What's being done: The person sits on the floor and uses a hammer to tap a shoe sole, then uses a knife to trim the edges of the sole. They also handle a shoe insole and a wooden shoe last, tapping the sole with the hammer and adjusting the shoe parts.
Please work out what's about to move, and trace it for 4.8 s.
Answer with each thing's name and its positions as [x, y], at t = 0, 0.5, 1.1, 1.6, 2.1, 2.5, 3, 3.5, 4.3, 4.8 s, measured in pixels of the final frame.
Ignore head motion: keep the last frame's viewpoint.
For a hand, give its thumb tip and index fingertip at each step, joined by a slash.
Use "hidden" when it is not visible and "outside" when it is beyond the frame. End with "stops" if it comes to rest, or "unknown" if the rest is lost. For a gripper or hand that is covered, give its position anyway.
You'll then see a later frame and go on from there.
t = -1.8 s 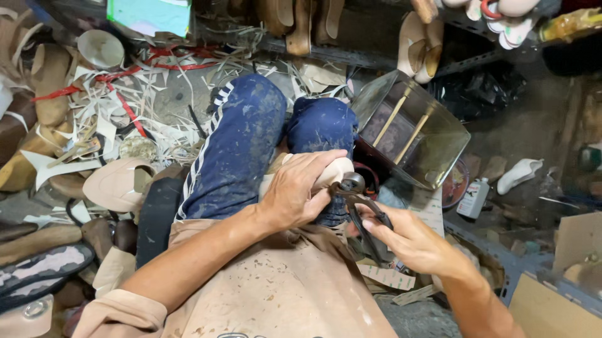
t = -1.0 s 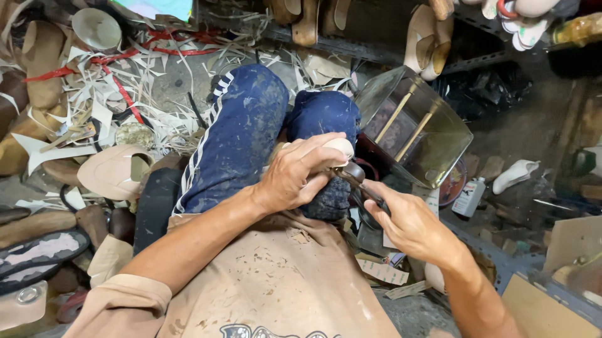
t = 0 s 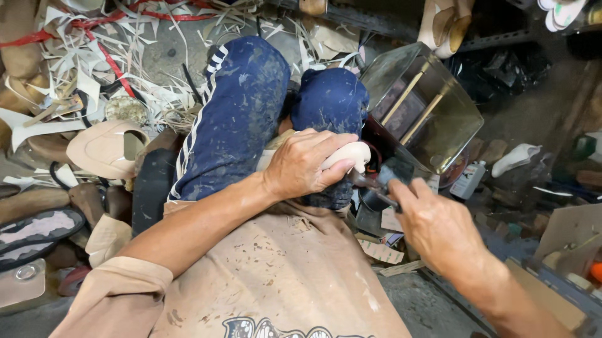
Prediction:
beige shoe on wooden last: [325, 158] [323, 145] [326, 158] [327, 158] [331, 156] [330, 155] [320, 153] [319, 146] [321, 157] [289, 127]
black-handled metal pincers: [384, 191] [355, 198] [384, 188] [371, 196] [366, 190] [359, 192] [339, 202] [353, 169] [326, 207] [348, 208]
left hand: [352, 161]/[356, 138] [336, 140]/[351, 121] [349, 166]/[366, 144] [346, 163]/[359, 143] [344, 161]/[358, 138] [342, 155]/[356, 137] [329, 140]/[346, 126] [330, 132]/[347, 119] [336, 161]/[348, 142] [346, 128]/[348, 104]
right hand: [401, 209]/[394, 185] [364, 209]/[353, 197] [396, 200]/[379, 190] [385, 209]/[380, 194] [373, 202]/[363, 186] [360, 195]/[359, 182] [347, 213]/[335, 200] [350, 181]/[346, 194] [329, 220]/[327, 216] [592, 133]/[566, 113]

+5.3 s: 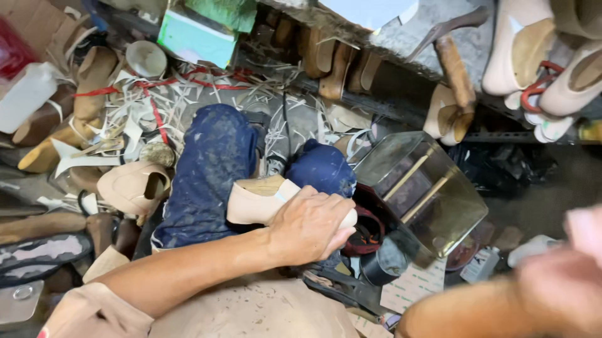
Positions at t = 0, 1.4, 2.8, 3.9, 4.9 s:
beige shoe on wooden last: [282, 205] [291, 214] [301, 212] [294, 205] [295, 208]
cobbler's hammer with wooden handle: [450, 58] [409, 269] [434, 251] [328, 232] [391, 241]
left hand: [351, 232]/[346, 212] [343, 231]/[347, 183] [340, 227]/[346, 178] [309, 190]/[292, 146] [328, 203]/[343, 166]
right hand: [599, 253]/[574, 215] [377, 254]/[373, 232] [409, 233]/[392, 246] [343, 213]/[343, 210] [384, 232]/[394, 224]

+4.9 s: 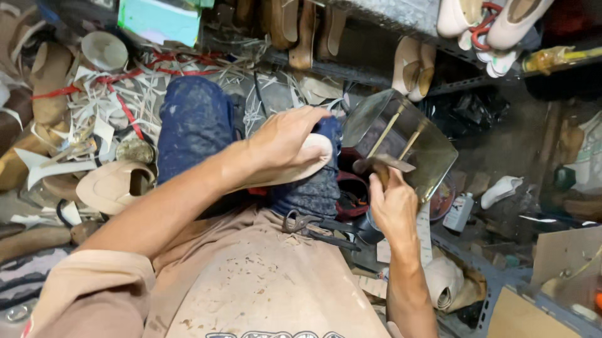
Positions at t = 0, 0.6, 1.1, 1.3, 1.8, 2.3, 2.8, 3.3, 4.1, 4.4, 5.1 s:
beige shoe on wooden last: [292, 161] [281, 163] [283, 168] [283, 167] [281, 168] [296, 165] [290, 180] [284, 178] [292, 176] [293, 175] [289, 181]
cobbler's hammer with wooden handle: [384, 174] [366, 184] [415, 208] [385, 181] [372, 178] [396, 197] [410, 204] [383, 200] [399, 178] [404, 176] [405, 204]
left hand: [322, 151]/[330, 114] [318, 181]/[312, 131] [321, 185]/[315, 137] [324, 184]/[315, 139] [323, 187]/[314, 140] [327, 177]/[318, 133] [345, 189]/[336, 167] [337, 187]/[331, 168] [340, 184]/[334, 168] [339, 184]/[334, 168] [343, 190]/[334, 171]
right hand: [375, 175]/[383, 168] [348, 173]/[348, 177] [407, 205]/[398, 205] [371, 167]/[366, 180] [359, 169]/[362, 170] [383, 190]/[381, 187] [392, 203]/[385, 207] [358, 184]/[365, 193] [380, 171]/[380, 196] [381, 169]/[375, 196] [383, 185]/[386, 185]

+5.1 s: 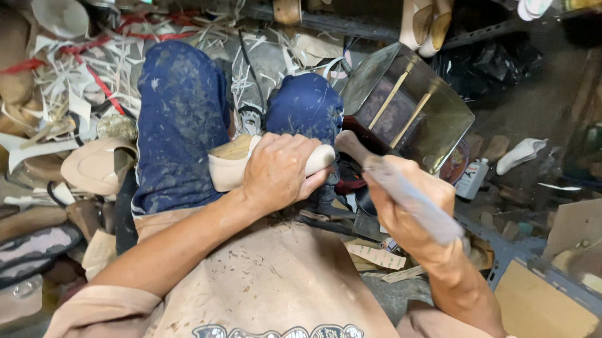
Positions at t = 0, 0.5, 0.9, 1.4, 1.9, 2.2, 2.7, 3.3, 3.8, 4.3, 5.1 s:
beige shoe on wooden last: [266, 161] [264, 161] [265, 161] [265, 160] [273, 156] [273, 155] [265, 187] [246, 195] [240, 185] [240, 183] [255, 137]
cobbler's hammer with wooden handle: [397, 192] [385, 189] [350, 202] [400, 149] [401, 151] [404, 150] [374, 176] [366, 222] [364, 216] [363, 205] [377, 179]
left hand: [330, 171]/[319, 148] [325, 167]/[318, 149] [325, 165]/[319, 146] [326, 166]/[315, 152] [325, 163]/[323, 146] [323, 162]/[322, 144] [294, 216]/[299, 185] [271, 223]/[270, 192] [253, 207]/[262, 182] [248, 207]/[254, 180] [245, 159]/[230, 122]
right hand: [370, 169]/[375, 169] [355, 175]/[366, 168] [330, 192]/[334, 186] [375, 146]/[372, 129] [379, 143]/[382, 173] [391, 140]/[381, 178] [348, 172]/[349, 200] [324, 228]/[328, 203] [335, 215]/[336, 229] [346, 205]/[328, 233] [367, 175]/[359, 190]

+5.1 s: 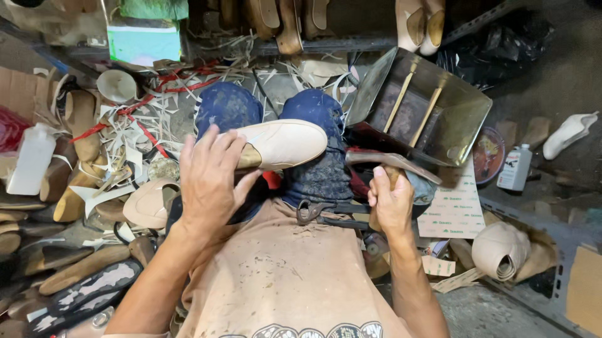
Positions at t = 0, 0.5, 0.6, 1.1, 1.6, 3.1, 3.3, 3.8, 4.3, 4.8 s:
beige shoe on wooden last: [265, 146] [266, 142] [264, 144] [255, 136] [244, 132] [272, 167] [269, 167] [271, 165] stops
black-handled metal pincers: [332, 216] [332, 216] [332, 216] [332, 216] [332, 216] [327, 142] [300, 121] [319, 122] [287, 131] [318, 112]
cobbler's hammer with wooden handle: [390, 174] [382, 149] [377, 148] outside outside stops
left hand: [260, 168]/[243, 137] [268, 166]/[249, 141] [266, 165]/[247, 142] [259, 155]/[256, 135] [202, 109]/[248, 88] [275, 170]/[248, 136] [270, 147]/[246, 129] [251, 141]/[246, 120] [265, 121]/[260, 120] [273, 146]/[251, 117]
right hand: [379, 170]/[374, 185] [361, 142]/[365, 154] [355, 143]/[360, 157] outside [355, 160]/[353, 159] [298, 164]/[312, 145] [277, 141]/[297, 125] [298, 136]/[305, 125] [288, 113]/[281, 110] [290, 133]/[307, 118]

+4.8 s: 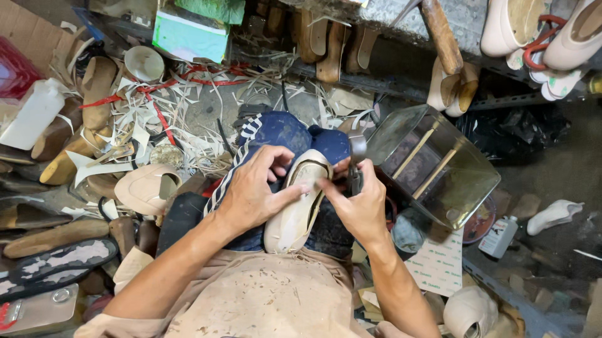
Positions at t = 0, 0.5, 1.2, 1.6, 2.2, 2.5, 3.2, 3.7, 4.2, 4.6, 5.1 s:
beige shoe on wooden last: [297, 202] [297, 208] [302, 203] [303, 202] [302, 204] [306, 208] [303, 199] [312, 207] [288, 189] [294, 241] [318, 213]
black-handled metal pincers: [356, 167] [337, 185] [361, 171] [353, 172] [378, 189] [386, 235] [344, 253] [346, 278] [321, 229] [355, 283] [342, 261]
left hand: [305, 190]/[291, 156] [322, 168]/[330, 157] [332, 158]/[321, 159] [338, 168]/[332, 163] [277, 193]/[290, 187] [324, 200]/[303, 171] [311, 222]/[308, 160] [312, 228]/[318, 170] [299, 217]/[294, 149] [300, 268]/[300, 220] [322, 227]/[326, 180]
right hand: [322, 180]/[343, 169] [342, 173]/[342, 168] [339, 169]/[347, 164] [343, 167]/[353, 159] [385, 185]/[360, 171] [389, 229]/[367, 210] [336, 273]/[325, 243] [345, 292]/[325, 268] [314, 246]/[301, 228] [352, 299]/[358, 297] [338, 284]/[329, 253]

